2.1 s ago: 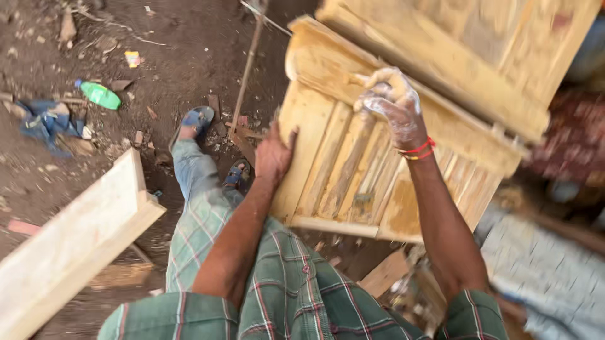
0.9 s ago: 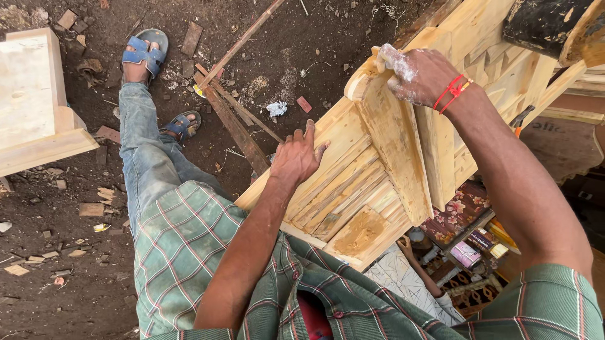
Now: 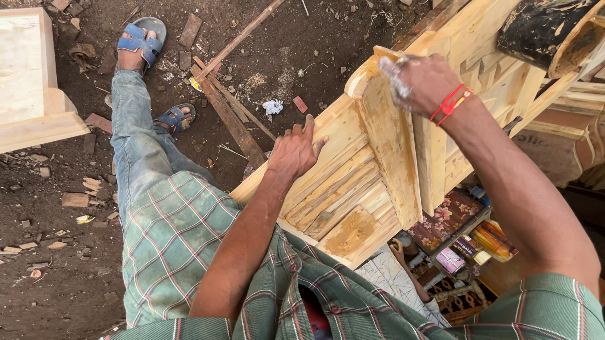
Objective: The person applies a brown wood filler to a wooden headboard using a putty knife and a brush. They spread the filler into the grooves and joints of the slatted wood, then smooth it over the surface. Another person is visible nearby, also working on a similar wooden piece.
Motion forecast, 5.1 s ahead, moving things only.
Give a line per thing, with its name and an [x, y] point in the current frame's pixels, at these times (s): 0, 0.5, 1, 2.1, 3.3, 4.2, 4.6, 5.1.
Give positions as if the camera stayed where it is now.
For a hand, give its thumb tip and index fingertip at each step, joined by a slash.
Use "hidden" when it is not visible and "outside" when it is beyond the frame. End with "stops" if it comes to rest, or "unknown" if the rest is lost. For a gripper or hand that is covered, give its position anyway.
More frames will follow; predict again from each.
left hand: [325, 139]/[308, 116] [325, 139]/[310, 116] [325, 140]/[310, 116] [325, 139]/[310, 114] [325, 139]/[309, 115] [324, 139]/[298, 109] [307, 122]/[279, 92] [319, 134]/[289, 104]
right hand: [396, 95]/[399, 79] [384, 84]/[386, 69] [370, 89]/[380, 79] [372, 99]/[370, 81] [386, 98]/[383, 76] [327, 258]/[335, 251] [333, 256]/[342, 253] [361, 262]/[363, 256]

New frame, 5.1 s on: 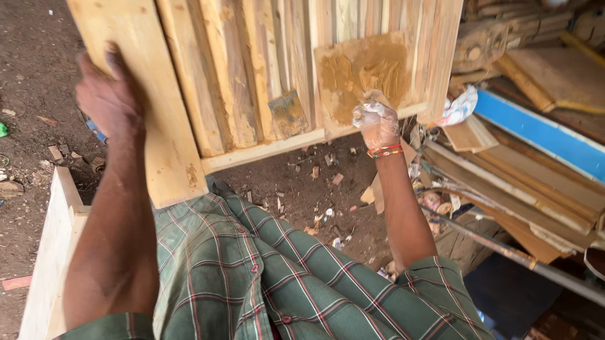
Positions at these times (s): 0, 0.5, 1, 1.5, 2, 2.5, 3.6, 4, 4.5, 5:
left hand: [113, 51]/[97, 58] [109, 46]/[106, 58] [111, 47]/[100, 52] [118, 47]/[113, 53] [112, 46]/[110, 53] [112, 45]/[107, 50] [106, 44]/[100, 49] [124, 44]/[111, 48] outside outside
right hand: [370, 105]/[368, 96] outside outside outside outside outside outside outside outside outside

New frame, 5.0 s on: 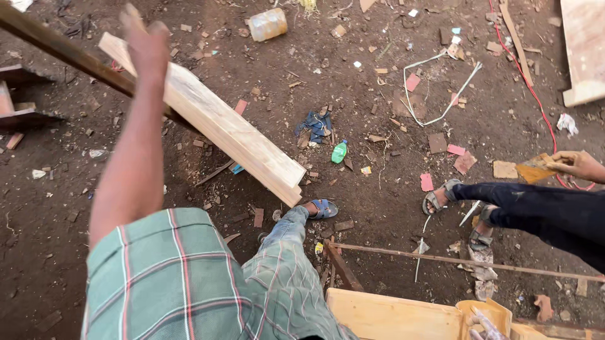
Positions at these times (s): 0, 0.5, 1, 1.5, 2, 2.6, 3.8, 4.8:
left hand: [167, 43]/[135, 20] [361, 280]/[370, 263] [393, 321]/[403, 292] [392, 320]/[402, 294] [394, 318]/[403, 293] [394, 317]/[402, 293] [393, 317]/[401, 294] [331, 274]/[325, 263]
right hand: [461, 315]/[464, 299] [469, 327]/[480, 315] [489, 336]/[499, 321] [448, 324]/[451, 317] [477, 312]/[485, 306] [462, 332]/[462, 320] [476, 316]/[486, 304] outside

